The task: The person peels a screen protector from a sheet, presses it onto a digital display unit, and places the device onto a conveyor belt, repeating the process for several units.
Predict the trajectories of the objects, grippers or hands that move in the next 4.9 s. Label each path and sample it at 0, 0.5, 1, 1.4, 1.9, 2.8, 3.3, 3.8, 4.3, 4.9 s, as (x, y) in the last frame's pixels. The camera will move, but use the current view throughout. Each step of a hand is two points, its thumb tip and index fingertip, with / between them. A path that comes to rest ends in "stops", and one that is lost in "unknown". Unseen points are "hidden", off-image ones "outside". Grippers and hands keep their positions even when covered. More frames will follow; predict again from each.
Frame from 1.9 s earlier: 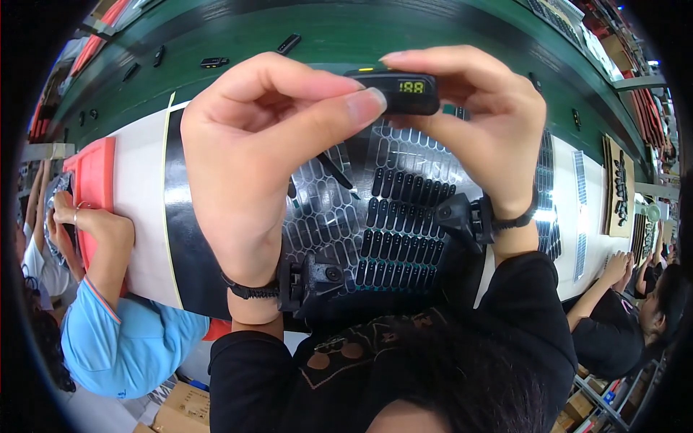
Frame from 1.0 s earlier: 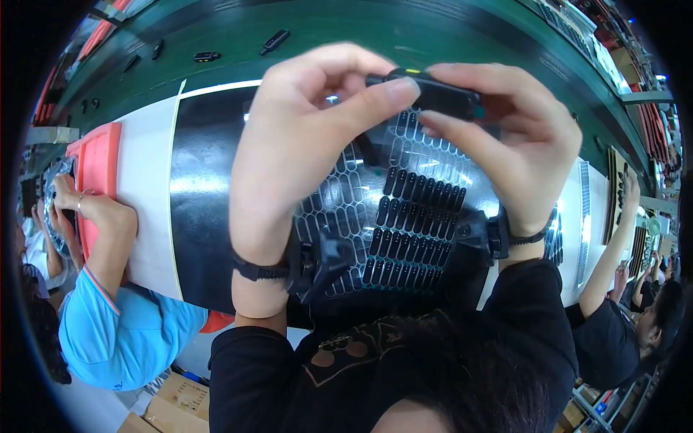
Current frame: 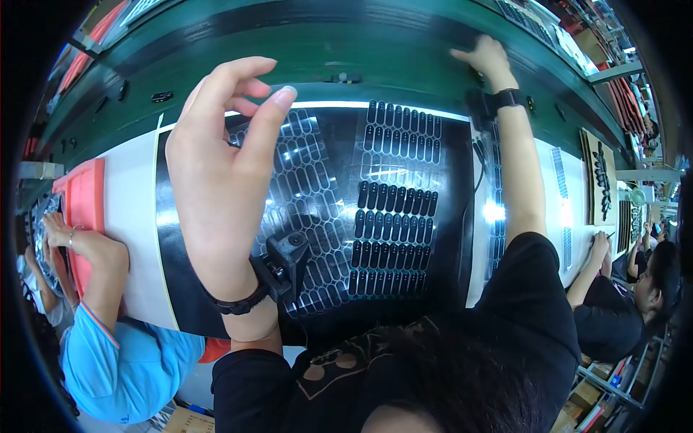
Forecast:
black digital display unit: (433, 58) (405, 47) (401, 154) (402, 137) (375, 107) (291, 47) stops
black digital display unit: hidden hidden hidden hidden hidden (478, 61) (382, 83) (372, 83) (374, 139) (387, 142)
black oval screen protector: hidden hidden (403, 161) (403, 145) (382, 112) hidden hidden hidden hidden hidden
black oval screen protector: hidden hidden (324, 244) hidden hidden hidden hidden (341, 111) (372, 151) (385, 152)
left hand: (277, 95)/(273, 64) (312, 137)/(302, 96) (338, 167)/(302, 121) (359, 149)/(321, 116) (354, 106)/(357, 101) (327, 108)/(324, 83) (305, 97)/(305, 69) (292, 105)/(272, 76) (295, 149)/(261, 124) (337, 123)/(331, 111)
right hand: (451, 51)/(477, 41) (401, 61)/(400, 41) (388, 170)/(407, 110) (389, 161)/(408, 104) (393, 122)/(384, 80) (470, 49)/(468, 54) (377, 90)/(377, 75) (383, 83)/(367, 61) (386, 166)/(392, 110) (397, 165)/(406, 117)

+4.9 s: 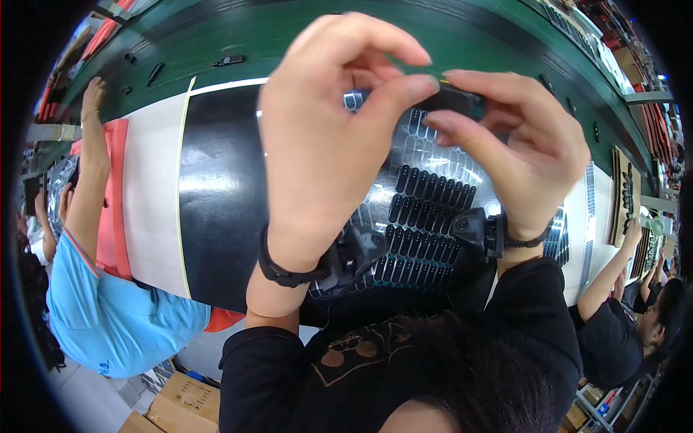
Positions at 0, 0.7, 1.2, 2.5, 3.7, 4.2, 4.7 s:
black digital display unit: (444, 100) (402, 44) stops
black digital display unit: (546, 83) (546, 83) (546, 83) (467, 93) (428, 44) stops
black digital display unit: (571, 106) (571, 106) (571, 106) (571, 106) (571, 106) (488, 40) (453, 76)
black oval screen protector: hidden hidden hidden (464, 102) (430, 44) stops
black oval screen protector: hidden hidden hidden hidden hidden (400, 87) (453, 85)
black oval screen protector: hidden hidden hidden (458, 24) (351, 8) (414, 12) outside
left hand: (399, 68)/(397, 51) (424, 127)/(409, 127) (432, 168)/(431, 167) (435, 73)/(416, 18) (363, 65)/(345, 21) (391, 83)/(387, 18) (407, 71)/outside
right hand: (454, 121)/(468, 71) (425, 43)/(433, 22) (434, 113)/(443, 85) (459, 103)/(456, 53) (453, 41)/(451, 28) (478, 54)/(482, 51) (446, 102)/(445, 63)

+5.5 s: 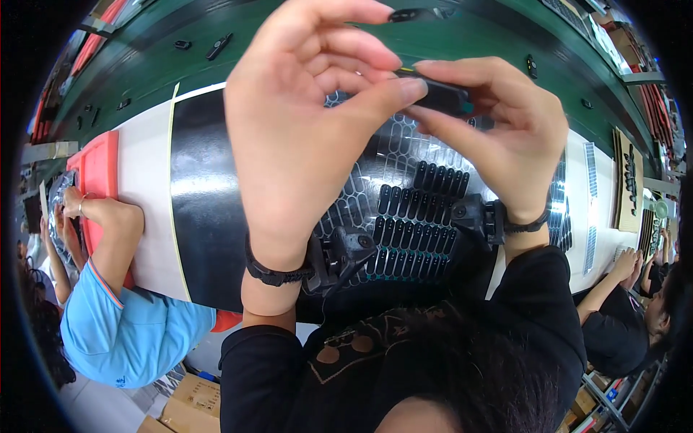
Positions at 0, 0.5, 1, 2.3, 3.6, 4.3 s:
black digital display unit: (431, 93) (412, 80) (250, 20) stops
black digital display unit: (532, 66) (532, 66) hidden (463, 106) (409, 83) (412, 41)
black oval screen protector: (417, 14) (389, 24) (370, 71) (465, 112) hidden hidden
left hand: (401, 87)/(369, 7) (386, 78)/(368, 35) (373, 78)/(358, 64) (411, 88)/(395, 106) (412, 82)/(408, 78) (443, 167)/(440, 159)
right hand: (426, 113)/(428, 67) (427, 74)/(404, 57) (499, 45)/(513, 45) (439, 134)/(439, 74) (440, 101)/(424, 67) (457, 95)/(470, 66)

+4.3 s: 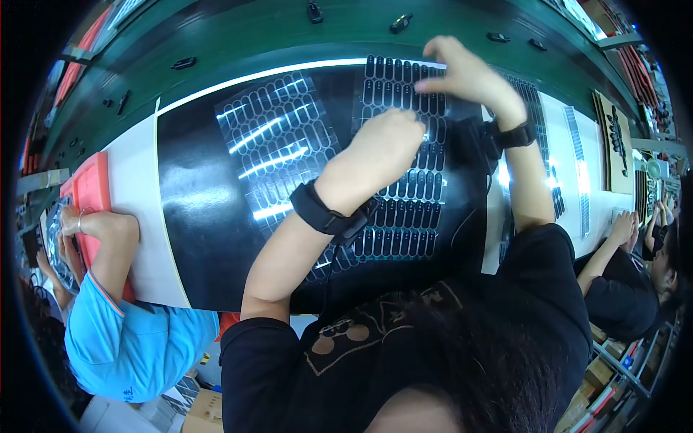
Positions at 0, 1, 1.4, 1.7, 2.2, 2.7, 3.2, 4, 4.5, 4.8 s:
black digital display unit: (498, 38) outside (398, 49) (449, 94) (432, 76) (416, 58) (384, 50) (406, 20) stops
black digital display unit: (538, 44) (538, 44) (538, 44) (538, 44) (538, 44) (538, 44) (538, 44) (460, 11) outside (407, 66)
black oval screen protector: hidden (400, 98) (402, 77) (435, 97) (429, 85) hidden hidden hidden hidden hidden
black oval screen protector: hidden hidden outside (407, 20) (407, 33) (404, 31) (369, 3) (340, 34) (373, 71) (402, 60)
left hand: (416, 143)/(412, 135) (373, 98)/(368, 39) (360, 72)/(329, 5) (390, 87)/(359, 22) (397, 81)/(376, 20) (398, 64)/(380, 23) (375, 66)/(347, 7) (332, 49)/(314, 40) (328, 61)/(320, 61) (351, 44)/(343, 58)
right hand: (422, 74)/(431, 44) (422, 14)/(422, 4) (403, 91)/(398, 43) (430, 118)/(432, 70) (430, 105)/(431, 60) (435, 66)/(416, 46) (408, 57)/(392, 30) (449, 12)/outside (408, 11)/outside (395, 81)/(393, 29)

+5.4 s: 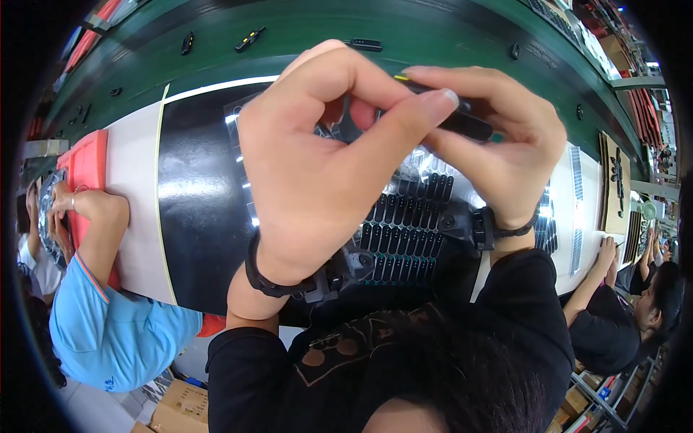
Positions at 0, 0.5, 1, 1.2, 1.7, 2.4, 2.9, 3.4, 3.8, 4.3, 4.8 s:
black digital display unit: (442, 108) (442, 116) (437, 117) (434, 111) (434, 111) (396, 87) (396, 103) (371, 49) stops
black digital display unit: (514, 51) (514, 51) (514, 51) (514, 51) (514, 51) (514, 51) (514, 51) (426, 22) (384, 16) (434, 134) (398, 96)
black oval screen protector: (455, 120) (444, 122) (440, 122) (438, 115) (438, 115) (414, 108) (397, 104) hidden hidden hidden hidden
black oval screen protector: hidden hidden hidden hidden hidden hidden (324, 175) (345, 141) (366, 108) (438, 143) (405, 103)
left hand: (397, 99)/(390, 116) (393, 94)/(378, 125) (396, 102)/(377, 126) (396, 94)/(371, 115) (407, 95)/(374, 110) (396, 82)/(389, 81) (381, 86)/(396, 78) (307, 67)/(302, 22) (334, 115)/(320, 54) (394, 146)/(381, 115) (367, 99)/(364, 80)
right hand: (421, 129)/(425, 75) (430, 145)/(439, 88) (422, 146)/(433, 89) (421, 135)/(433, 84) (425, 132)/(434, 82) (436, 84)/(410, 69) (426, 95)/(408, 73) (425, 6)/(445, 20) (389, 31)/(388, 9) (434, 154)/(441, 104) (412, 128)/(408, 82)

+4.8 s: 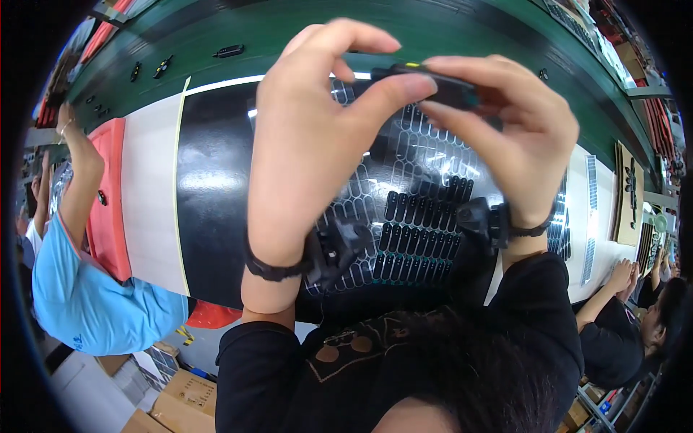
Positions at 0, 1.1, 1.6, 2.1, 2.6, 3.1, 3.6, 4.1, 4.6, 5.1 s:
black digital display unit: (428, 86) (468, 49) (468, 49) (468, 49) (468, 49) (468, 49) (468, 49) (468, 49) hidden hidden
black digital display unit: (542, 75) (542, 75) (505, 51) (523, 59) (527, 97) (510, 110) (496, 69) stops
black digital display unit: hidden hidden (609, 107) (609, 107) (609, 107) (609, 107) (609, 107) (558, 88) (550, 108) (570, 133)
black oval screen protector: hidden hidden hidden (489, 113) (497, 112) (503, 115) (498, 70) stops
black oval screen protector: hidden hidden hidden (495, 33) (498, 44) (509, 41) (461, 31) (487, 63) hidden hidden
black oval screen protector: hidden hidden hidden hidden hidden hidden (455, 119) (479, 121) (531, 118) (534, 131)
left hand: (399, 85)/(396, 66) (494, 191)/(495, 189) (477, 145)/(491, 108) (479, 84)/(457, 15) (475, 81)/(451, 24) (496, 89)/(482, 34) (464, 82)/(451, 40) (478, 105)/(481, 60) (508, 109)/outside (511, 124)/(485, 27)
right hand: (441, 117)/(439, 69) (464, 129)/(473, 103) (495, 49)/(504, 47) (489, 94)/(483, 49) (503, 121)/(509, 75) (524, 123)/(519, 90) (524, 64)/(505, 51) (546, 85)/(557, 91) (508, 114)/(518, 86) (520, 149)/(539, 111)

